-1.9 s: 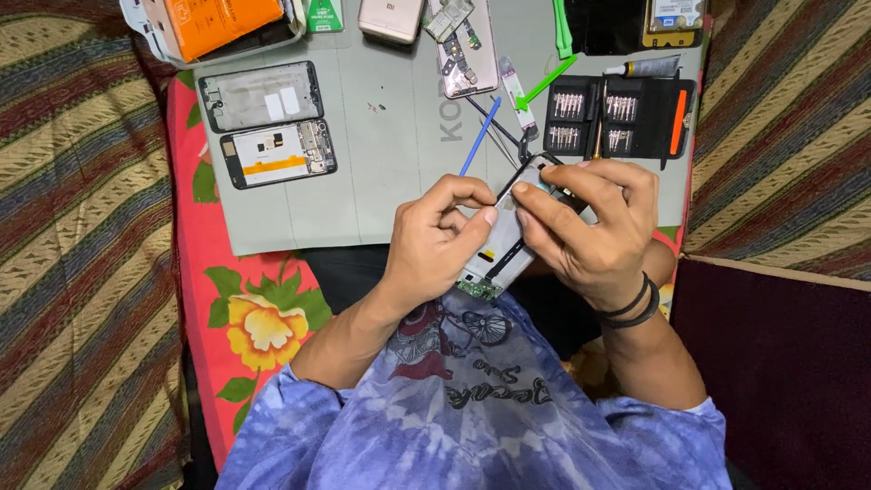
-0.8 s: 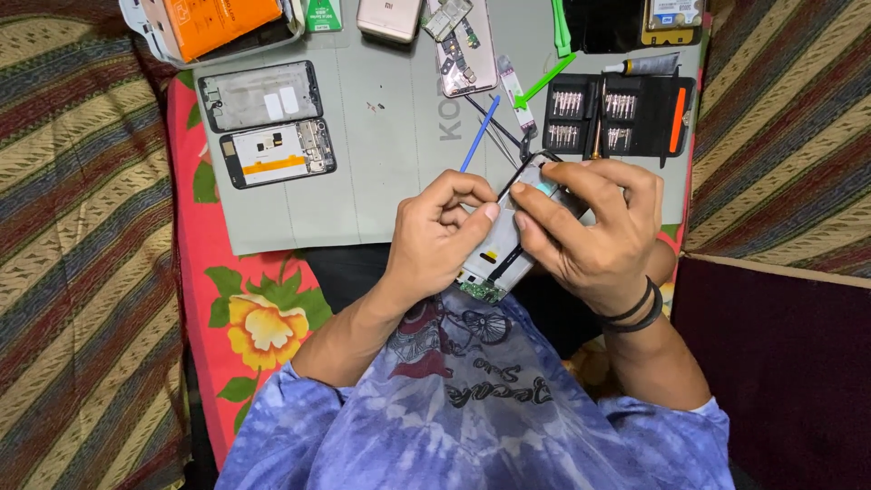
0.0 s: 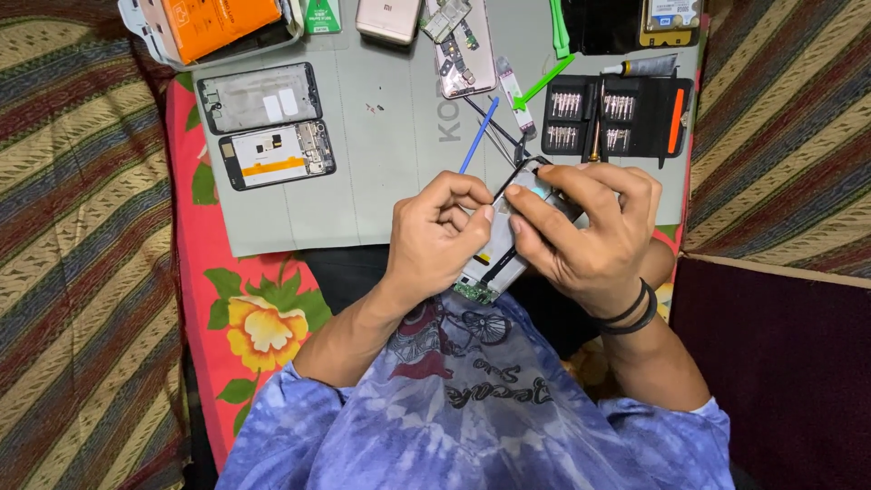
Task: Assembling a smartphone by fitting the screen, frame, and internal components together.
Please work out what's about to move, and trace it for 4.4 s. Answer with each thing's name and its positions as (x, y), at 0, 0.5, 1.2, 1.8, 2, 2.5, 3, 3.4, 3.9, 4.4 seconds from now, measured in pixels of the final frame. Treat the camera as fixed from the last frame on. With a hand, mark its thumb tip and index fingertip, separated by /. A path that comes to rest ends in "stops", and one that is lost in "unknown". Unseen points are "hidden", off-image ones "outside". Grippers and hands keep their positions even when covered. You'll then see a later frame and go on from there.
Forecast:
opened smartphone frame with black flex cable and green board: (512, 230) (515, 219) (524, 222) (527, 226) (525, 228) (522, 227) (531, 224) stops
left hand: (484, 213)/(487, 203) (478, 200)/(481, 188) (491, 194)/(492, 182) (493, 197)/(494, 186) (495, 194)/(495, 186) (494, 192)/(495, 187) (491, 204)/(501, 181) (492, 205)/(499, 182) (494, 205)/(504, 183) (497, 194)/(503, 182)
right hand: (509, 214)/(506, 189) (547, 195)/(581, 141) (542, 228)/(585, 174) (549, 230)/(590, 175) (545, 234)/(589, 179) (540, 238)/(585, 189) (552, 224)/(599, 168) (550, 226)/(595, 170) stops

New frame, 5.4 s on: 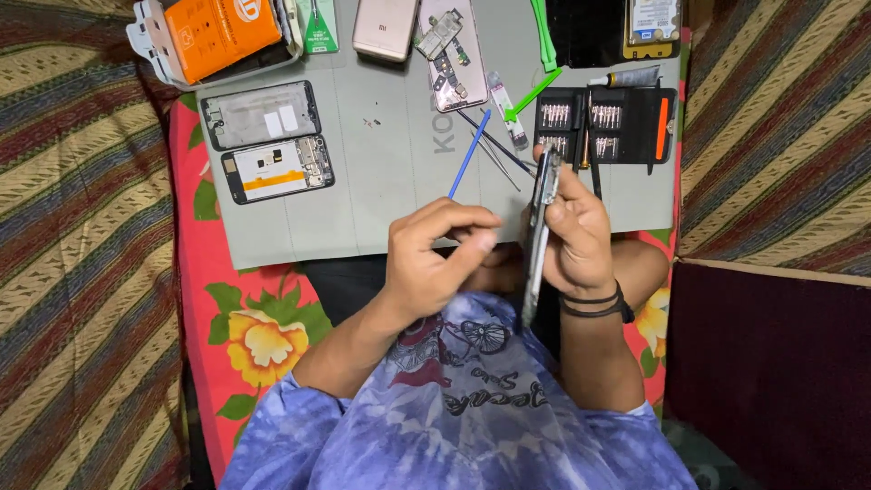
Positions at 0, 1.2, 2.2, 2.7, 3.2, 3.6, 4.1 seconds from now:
opened smartphone frame with black flex cable and green board: (539, 231) (541, 267) (526, 218) (527, 224) (522, 234) (510, 232) (501, 233)
left hand: (494, 231)/(499, 222) (523, 265)/(520, 245) (490, 230)/(484, 212) (489, 232)/(487, 223) (489, 238)/(481, 227) (485, 239)/(479, 230) (490, 247)/(483, 240)
right hand: (552, 205)/(545, 151) (520, 224)/(479, 192) (598, 172)/(544, 178) (639, 208)/(571, 212) (630, 215)/(555, 218) (601, 202)/(534, 214) (581, 192)/(520, 202)

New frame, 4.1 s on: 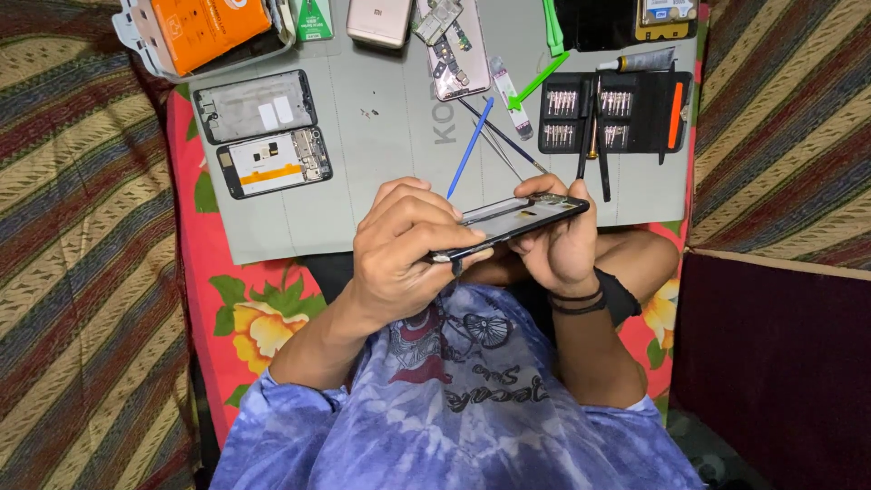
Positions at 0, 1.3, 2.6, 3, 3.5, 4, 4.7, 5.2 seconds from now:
opened smartphone frame with black flex cable and green board: (501, 226) (516, 220) (469, 213) (397, 201) (396, 197) (398, 197) (399, 198) (413, 190)
left hand: (488, 241)/(480, 235) (486, 232)/(475, 215) (446, 227)/(435, 217) (379, 214)/(368, 209) (382, 208)/(368, 204) (382, 208)/(371, 204) (385, 209)/(374, 205) (416, 215)/(417, 218)
right hand: (584, 182)/(521, 193) (621, 201)/(559, 201) (552, 181)/(510, 183) (506, 161)/(512, 151) (501, 156)/(512, 148) (499, 109)/(501, 106) (493, 101)/(502, 102) (517, 94)/(523, 95)

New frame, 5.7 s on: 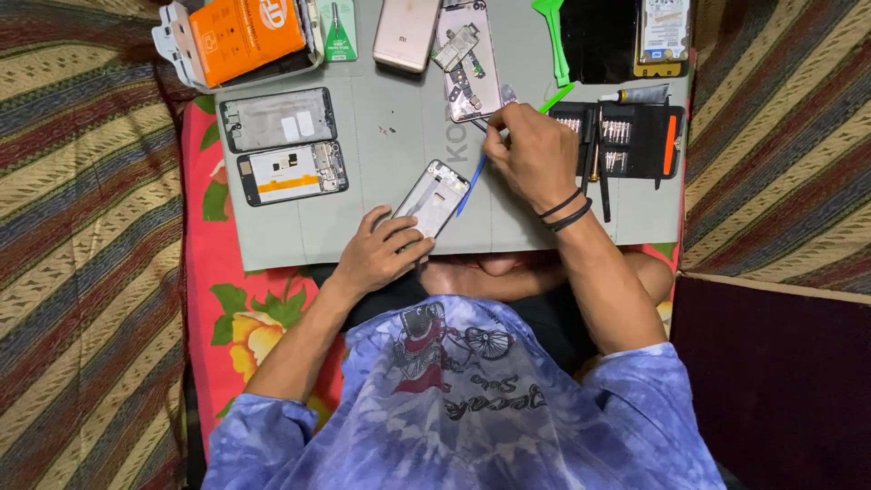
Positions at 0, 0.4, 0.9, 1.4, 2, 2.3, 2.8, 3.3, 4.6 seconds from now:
left hand: (426, 254)/(429, 239) (415, 274)/(425, 248) (582, 287)/(596, 229) (544, 306)/(541, 297) (426, 219)/(419, 205) (445, 230)/(431, 222) (472, 223)/(470, 210) (487, 246)/(473, 229) (379, 197)/(369, 174)
right hand: (492, 122)/(497, 127) (465, 136)/(477, 142) (436, 159)/(447, 164) (454, 156)/(470, 157) (500, 160)/(503, 147) (517, 220)/(512, 200) (570, 203)/(570, 179) (593, 193)/(598, 168) (530, 187)/(533, 170)

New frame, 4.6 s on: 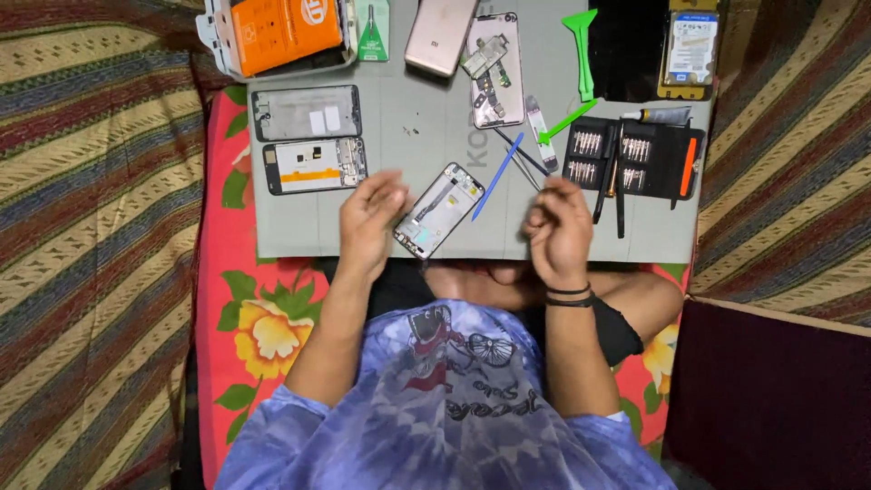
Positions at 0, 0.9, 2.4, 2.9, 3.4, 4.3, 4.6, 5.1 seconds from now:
opened smartphone frame with black flex cable and green board: (440, 211) (435, 225) (538, 172) (552, 164) (556, 162) (547, 160) (545, 159) (540, 158)
left hand: (401, 196)/(393, 173) (411, 265)/(411, 227) (436, 183)/(429, 152) (404, 166)/(445, 158) (456, 205)/(460, 171) (477, 270)/(485, 234) (481, 288)/(488, 257) (464, 273)/(471, 256)
right hand: (549, 198)/(553, 182) (461, 197)/(459, 175) (599, 157)/(623, 122) (615, 155)/(642, 123) (618, 156)/(645, 125) (611, 154)/(634, 126) (608, 154)/(630, 126) (602, 154)/(623, 126)

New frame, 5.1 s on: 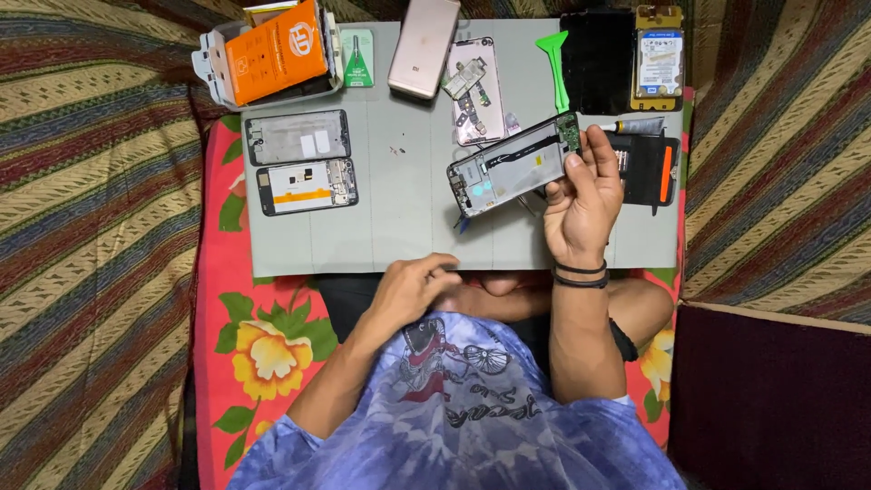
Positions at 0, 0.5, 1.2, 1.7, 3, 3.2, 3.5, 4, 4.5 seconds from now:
opened smartphone frame with black flex cable and green board: (517, 165) (510, 169) (507, 168) (506, 168) (503, 170) (481, 176) (460, 198) (444, 208) (450, 215)
left hand: (453, 281)/(459, 264) (355, 242)/(350, 228) (258, 249)/(244, 244) (264, 244)/(233, 226) (373, 213)/(335, 182) (466, 237)/(411, 162) (482, 237)/(435, 157) (469, 248)/(435, 168) (464, 267)/(448, 165)
right hand: (577, 159)/(595, 132) (569, 161)/(587, 134) (568, 163)/(585, 135) (568, 163)/(585, 136) (561, 165)/(578, 137) (539, 173)/(552, 144) (516, 188)/(525, 159) (547, 198)/(545, 181) (550, 209)/(562, 192)

